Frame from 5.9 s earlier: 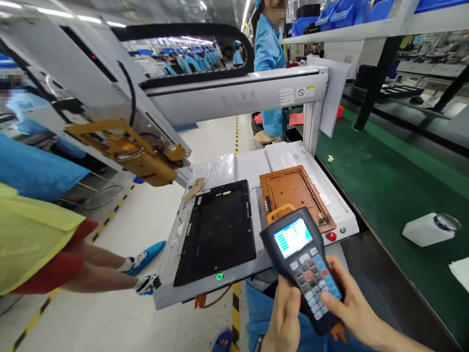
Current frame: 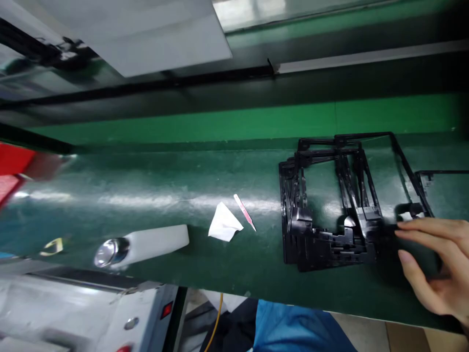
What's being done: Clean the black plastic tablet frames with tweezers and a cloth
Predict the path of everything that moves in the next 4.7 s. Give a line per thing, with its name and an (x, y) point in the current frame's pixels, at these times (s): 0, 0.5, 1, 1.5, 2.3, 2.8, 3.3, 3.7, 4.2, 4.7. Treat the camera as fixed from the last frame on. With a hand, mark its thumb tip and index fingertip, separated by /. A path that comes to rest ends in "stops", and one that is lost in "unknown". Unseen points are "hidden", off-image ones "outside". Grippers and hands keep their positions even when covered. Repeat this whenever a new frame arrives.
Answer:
black plastic tablet frame: (333, 203) (332, 200) (359, 189) (355, 195) (323, 203) hidden hidden hidden hidden hidden
black plastic tablet frame: hidden hidden (333, 222) (324, 221) (251, 266) (251, 265) (250, 261) (250, 254) (243, 248) (240, 243)
right hand: (401, 246)/(397, 241) (339, 251)/(326, 234) (377, 244)/(359, 232) (401, 250)/(386, 245) (285, 252)/(275, 241) (226, 232)/(230, 234) (247, 218)/(249, 217) (251, 224)/(247, 218) (238, 239)/(238, 235) (241, 231)/(241, 228)

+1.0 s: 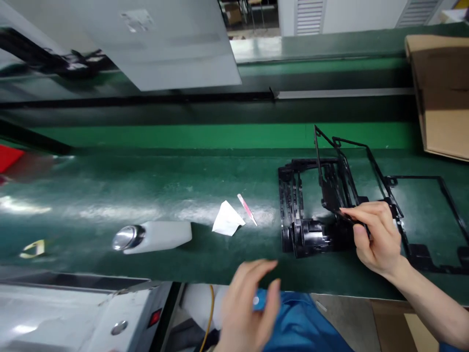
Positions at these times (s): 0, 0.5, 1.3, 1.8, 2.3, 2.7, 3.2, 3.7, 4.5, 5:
black plastic tablet frame: (340, 184) (338, 189) (314, 196) hidden hidden hidden hidden hidden hidden hidden
black plastic tablet frame: (322, 208) (315, 204) (250, 260) (250, 259) (250, 255) (249, 248) (243, 243) (241, 238) (240, 240) (234, 240)
pink tweezers: (247, 209) (247, 209) (247, 209) (247, 209) (247, 209) (247, 209) (247, 209) (247, 209) (244, 231) (279, 227)
white cloth: (228, 219) (228, 219) (228, 219) (228, 219) (228, 219) (233, 219) (231, 224) (232, 226) (261, 187) (274, 181)
left hand: (293, 292)/(287, 266) (297, 264)/(311, 246) (235, 325)/(247, 314) (236, 325)/(244, 318) (236, 324)/(242, 314) (237, 313)/(242, 303) (233, 304)/(238, 297) (229, 297)/(235, 291) (233, 235)/(235, 235) (270, 251)/(264, 237)
right hand: (354, 223)/(341, 212) (371, 227)/(360, 223) (283, 241)/(274, 232) (234, 222)/(235, 225) (248, 214)/(250, 214) (251, 221)/(248, 215) (239, 234)/(240, 230) (243, 226)/(243, 224) (267, 177)/(265, 181) (266, 221)/(263, 233)

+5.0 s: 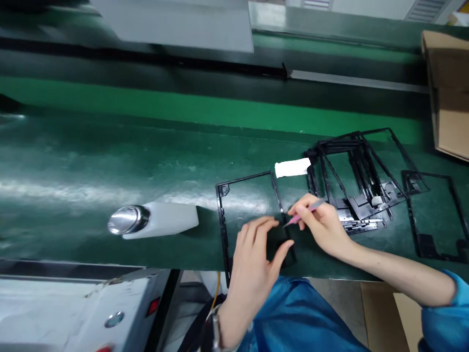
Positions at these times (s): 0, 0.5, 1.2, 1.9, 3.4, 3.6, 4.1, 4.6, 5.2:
black plastic tablet frame: (253, 225) (245, 246) (246, 248) (247, 248) (283, 272) (284, 272) (284, 269) (285, 268) (280, 259)
pink tweezers: (303, 213) (312, 196) (301, 191) (304, 192) (277, 216) (277, 216) (277, 216) (276, 218) (288, 207)
left hand: (293, 237)/(286, 223) (282, 271)/(284, 248) (282, 251)/(275, 243) (278, 248)/(279, 247) (265, 219)/(269, 218) (264, 219)/(269, 218) (264, 220)/(269, 219) (265, 219)/(270, 217) (255, 218)/(259, 211)
right hand: (294, 206)/(287, 219) (300, 191)/(301, 198) (288, 193)/(286, 193) (293, 191)/(286, 191) (283, 207)/(276, 211) (284, 208)/(276, 212) (283, 208)/(276, 214) (283, 208)/(276, 214) (285, 204)/(277, 208)

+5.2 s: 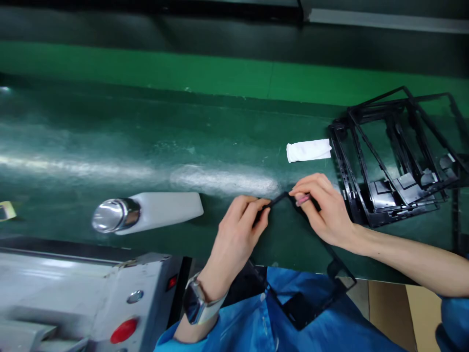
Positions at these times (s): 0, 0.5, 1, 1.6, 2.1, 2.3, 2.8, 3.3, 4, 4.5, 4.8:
black plastic tablet frame: (293, 259) (266, 247) (279, 259) (268, 267) (288, 267) (287, 263) (286, 260) (286, 259) (287, 259) (285, 262) (276, 255)
pink tweezers: (303, 199) (346, 179) (346, 176) (322, 181) (314, 186) (315, 188) (315, 192) (314, 193) (315, 191) (324, 185) (298, 222)
left hand: (264, 210)/(269, 203) (231, 203)/(231, 191) (268, 221)/(271, 220) (253, 232)/(253, 229) (278, 215)/(282, 210) (280, 216)/(283, 211) (278, 216)/(282, 211) (279, 217)/(284, 212) (277, 217)/(282, 212) (278, 216)/(281, 211) (266, 214)/(271, 213)
right hand: (300, 197)/(290, 201) (344, 166)/(320, 191) (345, 162)/(321, 183) (303, 189)/(305, 188) (293, 195)/(300, 194) (292, 194)/(298, 195) (296, 195)/(297, 199) (296, 196)/(296, 199) (298, 196)/(299, 198) (306, 187)/(301, 189) (293, 213)/(282, 213)

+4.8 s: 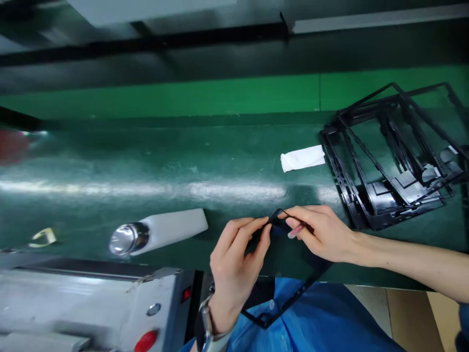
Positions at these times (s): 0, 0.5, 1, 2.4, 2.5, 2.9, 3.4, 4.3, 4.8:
black plastic tablet frame: (275, 266) (277, 267) (277, 266) (272, 275) (272, 275) (272, 268) (270, 272) (270, 272) (276, 266)
pink tweezers: (296, 231) (295, 233) (293, 228) (291, 222) (291, 223) (293, 220) stops
left hand: (264, 225)/(268, 224) (275, 219)/(279, 224) (263, 227)/(267, 234) (273, 249)/(282, 253) (262, 240)/(269, 244) (247, 247)/(251, 242) (266, 241)/(275, 246) (249, 259)/(257, 264) (228, 264)/(233, 262)
right hand: (290, 222)/(280, 223) (293, 228)/(290, 238) (294, 223)/(286, 233) (291, 222)/(281, 223) (291, 223)/(280, 225) (289, 220)/(282, 223) (289, 219)/(280, 220) stops

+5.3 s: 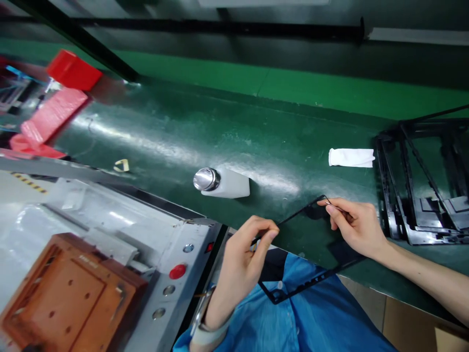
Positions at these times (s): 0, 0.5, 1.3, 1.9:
left hand: (272, 231)/(276, 237) (237, 246)/(239, 248) (239, 254)/(243, 253) (247, 236)/(252, 239)

